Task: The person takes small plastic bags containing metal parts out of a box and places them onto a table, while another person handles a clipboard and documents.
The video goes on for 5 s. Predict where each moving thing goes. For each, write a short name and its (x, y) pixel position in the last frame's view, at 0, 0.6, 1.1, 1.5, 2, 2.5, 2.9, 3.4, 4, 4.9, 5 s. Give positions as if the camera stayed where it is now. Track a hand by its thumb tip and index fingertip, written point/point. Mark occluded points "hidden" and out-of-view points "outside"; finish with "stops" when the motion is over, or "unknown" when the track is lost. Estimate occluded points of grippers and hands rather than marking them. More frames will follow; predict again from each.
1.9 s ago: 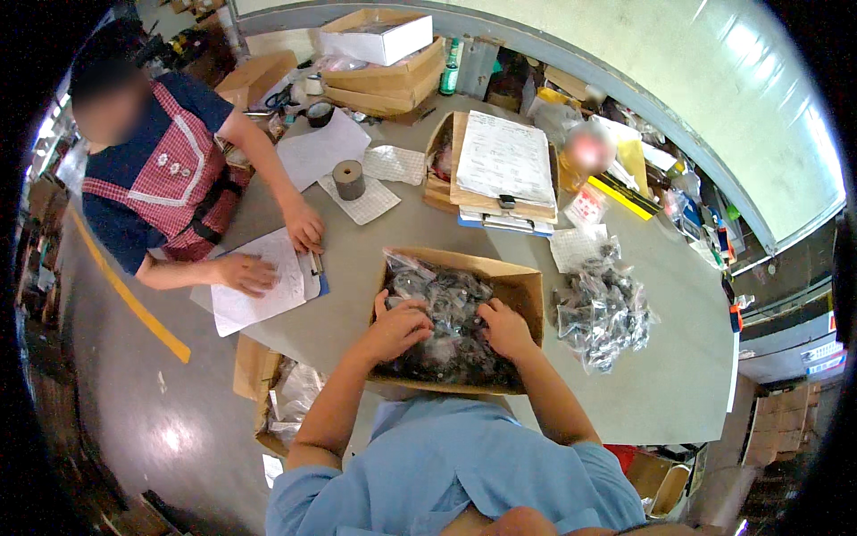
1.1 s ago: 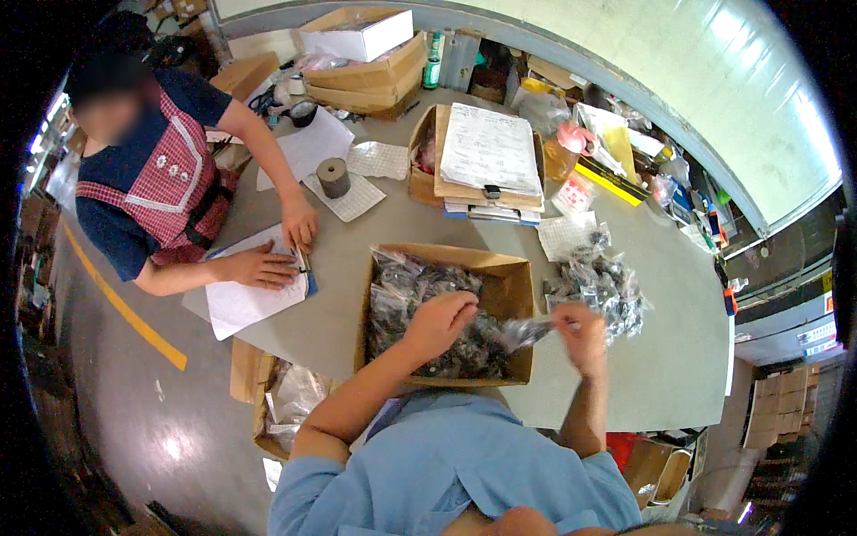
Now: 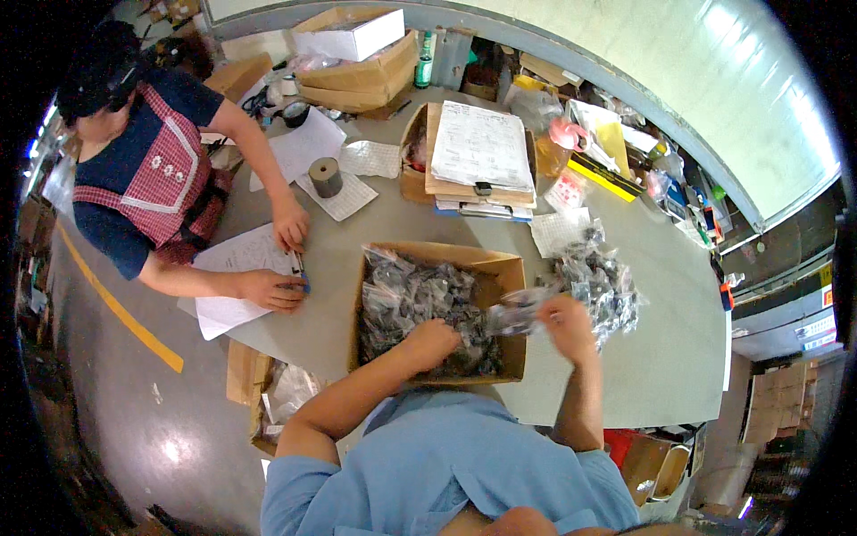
small clear bag of dark metal parts: hidden (469, 335) (468, 348) (576, 281) hidden hidden hidden hidden hidden hidden hidden
small clear bag of dark metal parts: hidden hidden hidden hidden (444, 313) (472, 334) hidden hidden hidden hidden hidden
small clear bag of dark metal parts: hidden hidden hidden hidden hidden hidden hidden (407, 312) (583, 283) hidden hidden
left hand: (444, 348)/(445, 347) (439, 332)/(437, 326) (466, 332)/(467, 321) (425, 342)/(435, 320) (414, 330)/(409, 323) (447, 318)/(445, 314) (424, 342)/(420, 332) (399, 307)/(397, 310) (393, 305)/(383, 292) (372, 301)/(366, 293) (370, 304)/(364, 293)
right hand: (541, 317)/(542, 316) (484, 339)/(483, 313) (476, 351)/(473, 334) (571, 294)/(583, 278) (454, 312)/(458, 309) (494, 333)/(496, 330) (513, 312)/(520, 293) (461, 344)/(467, 326) (581, 301)/(583, 298) (408, 295)/(402, 284) (420, 293)/(416, 282)

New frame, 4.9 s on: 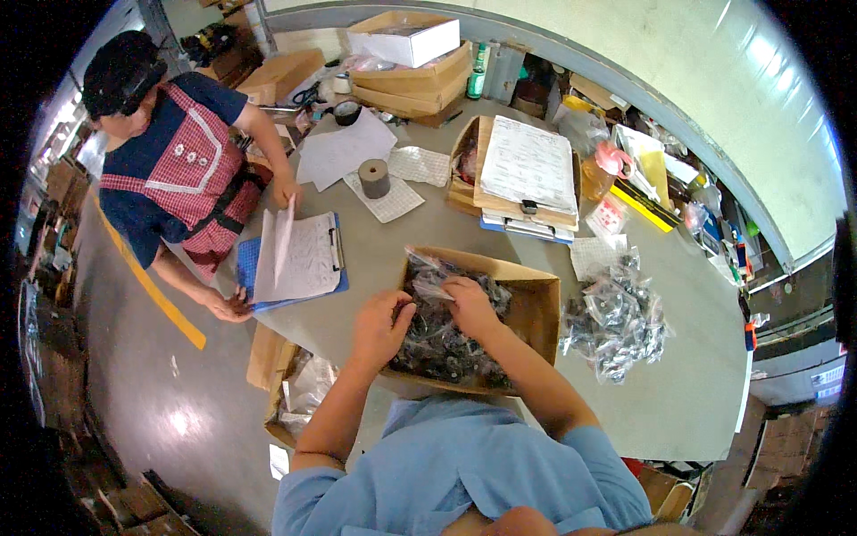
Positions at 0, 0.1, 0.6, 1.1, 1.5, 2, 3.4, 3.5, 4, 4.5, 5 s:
small clear bag of dark metal parts: (430, 279) (436, 283) (439, 299) (613, 293) hidden hidden hidden hidden hidden hidden hidden
small clear bag of dark metal parts: hidden hidden hidden hidden (430, 284) (481, 327) hidden hidden hidden hidden hidden
left hand: (410, 306)/(405, 298) (408, 308)/(402, 297) (432, 294)/(427, 287) (422, 268)/(421, 256) (404, 277)/(398, 275) (475, 314)/(475, 301) (459, 320)/(456, 305) (450, 314)/(447, 300) (444, 311)/(441, 300) (462, 363)/(475, 340) (458, 365)/(471, 345)
right hand: (445, 303)/(440, 292) (457, 303)/(454, 292) (452, 310)/(439, 296) (601, 300)/(612, 288) (452, 277)/(454, 270) (499, 331)/(496, 324) (607, 318)/(609, 312) (575, 312)/(579, 301) (521, 320)/(515, 293) (551, 314)/(561, 292) (495, 316)/(496, 295)

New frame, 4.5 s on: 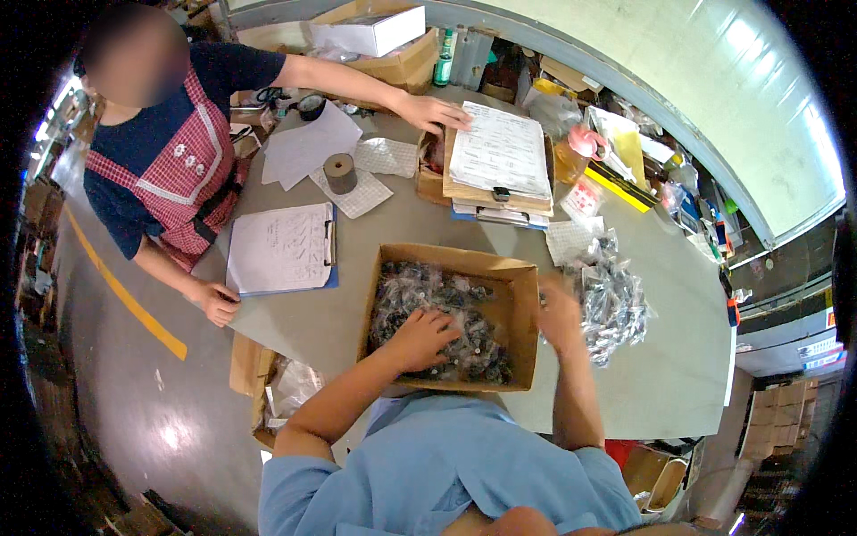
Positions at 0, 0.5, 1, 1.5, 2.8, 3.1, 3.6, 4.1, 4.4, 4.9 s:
small clear bag of dark metal parts: hidden (466, 296) (593, 270) hidden hidden hidden hidden hidden hidden hidden
small clear bag of dark metal parts: hidden hidden hidden hidden (489, 366) (498, 367) (558, 328) (571, 287) hidden hidden
small clear bag of dark metal parts: hidden hidden hidden hidden hidden hidden hidden hidden (451, 334) (492, 321)
left hand: (443, 356)/(455, 332) (439, 358)/(451, 337) (440, 356)/(451, 329) (433, 356)/(434, 345) (429, 359)/(428, 348) (428, 357)/(425, 349) (429, 358)/(427, 349) (428, 355)/(425, 347) (421, 354)/(416, 345) (422, 342)/(415, 335)
right hand: (530, 302)/(539, 280) (474, 306)/(474, 285) (579, 293)/(584, 280) (483, 358)/(481, 321) (486, 376)/(479, 344) (494, 366)/(493, 350) (565, 335)/(574, 311) (564, 305)/(565, 286) (451, 330)/(457, 318) (503, 318)/(501, 323)

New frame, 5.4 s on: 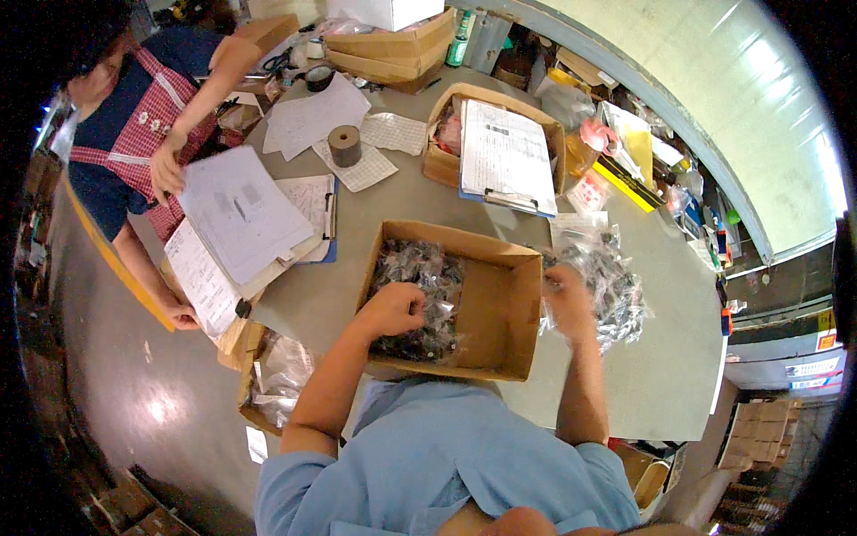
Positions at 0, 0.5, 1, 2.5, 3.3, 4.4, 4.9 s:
small clear bag of dark metal parts: (513, 272) (532, 232) stops
small clear bag of dark metal parts: hidden (449, 320) (574, 278) hidden hidden hidden hidden
small clear bag of dark metal parts: hidden hidden hidden (446, 336) (594, 271) hidden hidden
left hand: (417, 319)/(410, 311) (435, 313)/(434, 306) (426, 319)/(433, 307) (418, 344)/(419, 343) (431, 284)/(439, 267) (448, 292)/(456, 277) (426, 290)/(425, 276)
right hand: (543, 290)/(552, 279) (461, 332)/(460, 322) (559, 293)/(572, 277) (457, 340)/(447, 325) (578, 287)/(599, 272) (597, 280)/(604, 278) (454, 293)/(456, 263)

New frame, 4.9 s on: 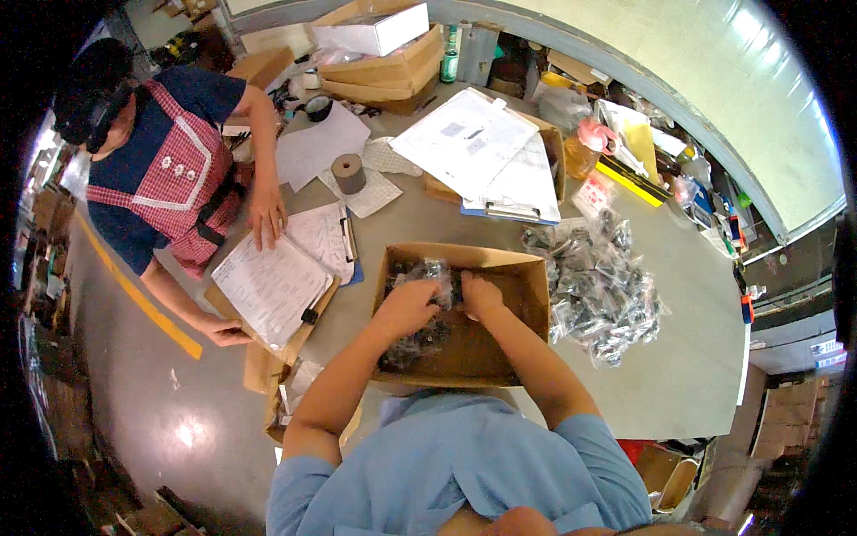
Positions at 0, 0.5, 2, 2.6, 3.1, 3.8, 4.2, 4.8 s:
small clear bag of dark metal parts: (446, 287) (512, 296) (594, 257) hidden hidden hidden hidden hidden
small clear bag of dark metal parts: hidden hidden (437, 322) (478, 316) (524, 302) (602, 281) (600, 284) hidden
small clear bag of dark metal parts: hidden hidden hidden hidden hidden (431, 326) (441, 319) (494, 329)
left hand: (436, 306)/(433, 293) (487, 303)/(490, 289) (448, 322)/(450, 306) (485, 328)/(485, 290) (432, 343)/(442, 311) (432, 336)/(437, 316) (435, 303)/(432, 289) (470, 313)/(469, 298)
right hand: (467, 307)/(466, 277) (527, 310)/(520, 299) (612, 274)/(611, 253) (501, 295)/(467, 301) (558, 292)/(523, 282) (642, 287)/(607, 263) (650, 284)/(641, 259) (514, 310)/(489, 307)

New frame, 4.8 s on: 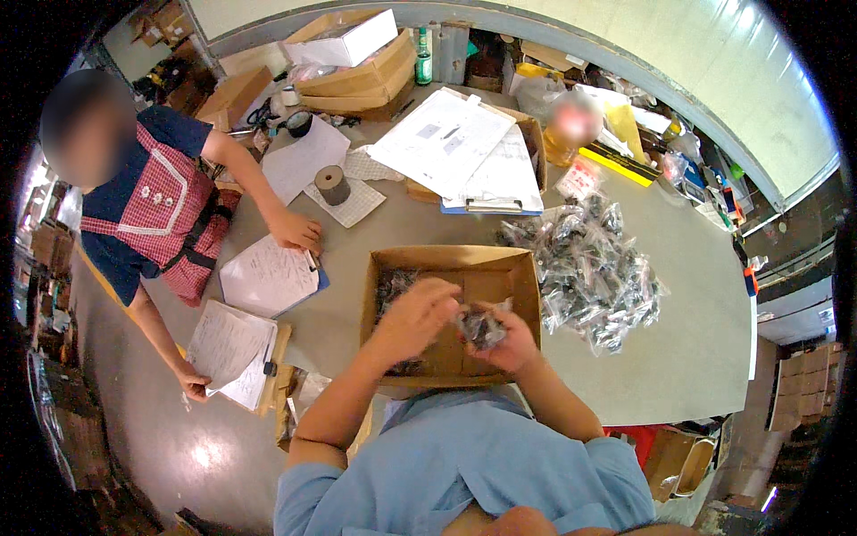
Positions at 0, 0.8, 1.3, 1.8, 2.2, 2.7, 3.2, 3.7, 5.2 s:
small clear bag of dark metal parts: hidden (414, 322) (472, 314) (491, 319) (504, 299) stops
small clear bag of dark metal parts: hidden hidden (427, 330) (482, 304) (482, 321) stops
small clear bag of dark metal parts: hidden hidden hidden (400, 347) (411, 341) (438, 338) (432, 354) (432, 345) (439, 353)
left hand: (454, 311)/(454, 297) (428, 336)/(423, 321) (428, 322)/(430, 306) (438, 309)/(442, 296) (404, 355)/(415, 351) (429, 336)/(438, 325) (441, 342)/(458, 322) (409, 320)/(407, 311) (391, 316)/(392, 299)
right hand: (502, 304)/(476, 303) (471, 312)/(454, 306) (482, 294)/(469, 301) (505, 289)/(477, 289) (500, 306)/(497, 295) (511, 312)/(504, 305) (499, 311)/(496, 303) (446, 346)/(442, 333) (498, 363)/(498, 359)

